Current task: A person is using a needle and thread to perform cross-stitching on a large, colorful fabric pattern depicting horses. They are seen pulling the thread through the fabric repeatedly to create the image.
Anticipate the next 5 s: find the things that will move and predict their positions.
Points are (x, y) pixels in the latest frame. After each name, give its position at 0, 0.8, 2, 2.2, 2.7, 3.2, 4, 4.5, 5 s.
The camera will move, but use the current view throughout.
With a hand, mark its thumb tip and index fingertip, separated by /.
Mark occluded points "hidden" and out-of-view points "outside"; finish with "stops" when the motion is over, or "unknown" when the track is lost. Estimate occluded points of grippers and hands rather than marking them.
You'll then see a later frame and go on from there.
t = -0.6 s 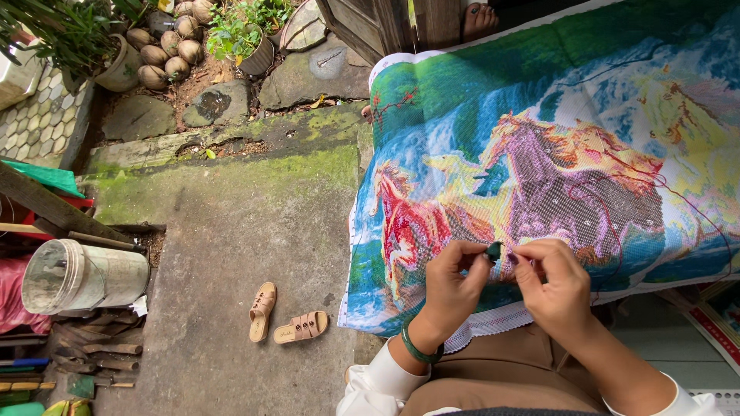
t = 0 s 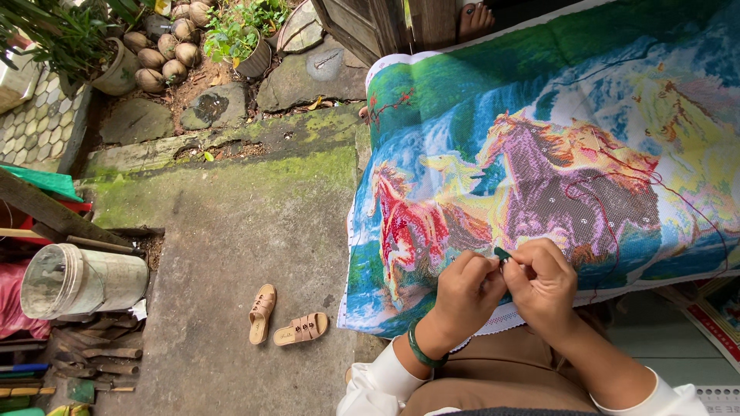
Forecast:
small bundle of dark green thread: (502, 254) (493, 276) (505, 265) (506, 272) (490, 272) (497, 272) (489, 280) (503, 275) (500, 270)
left hand: (496, 270)/(495, 269) (488, 277)/(485, 249) (503, 266)/(505, 255) (500, 269)/(496, 269) (492, 277)/(480, 271) (494, 279)/(484, 276) (482, 266)/(484, 273) (499, 267)/(497, 269) (492, 261)/(492, 267)
right hand: (511, 257)/(510, 257) (513, 287)/(504, 274) (512, 258)/(550, 201) (519, 260)/(539, 229) (505, 269)/(501, 273) (513, 261)/(505, 271) (501, 282)/(500, 280) (518, 273)/(509, 284) (507, 270)/(511, 278)

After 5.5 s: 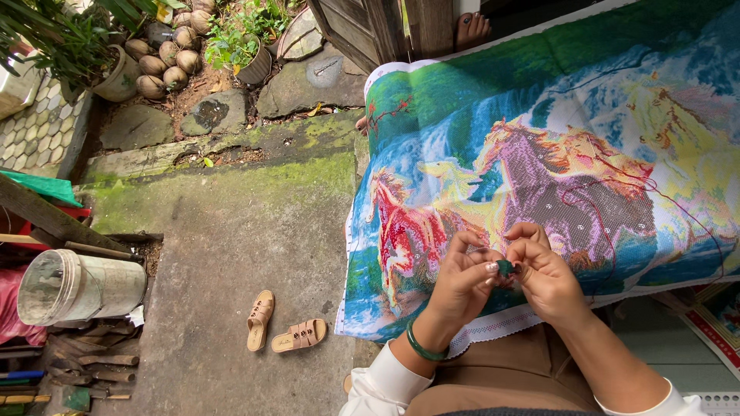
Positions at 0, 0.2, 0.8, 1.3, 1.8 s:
small bundle of dark green thread: (504, 267) (493, 264) (496, 264) (497, 277) (484, 283)
left hand: (498, 266)/(478, 243) (495, 268)/(472, 240) (494, 277)/(472, 261) (493, 284)/(484, 271) (475, 280)/(469, 275)
right hand: (508, 262)/(510, 272) (506, 260)/(502, 262) (515, 271)/(511, 268) (509, 291)/(514, 285) (504, 298)/(504, 284)

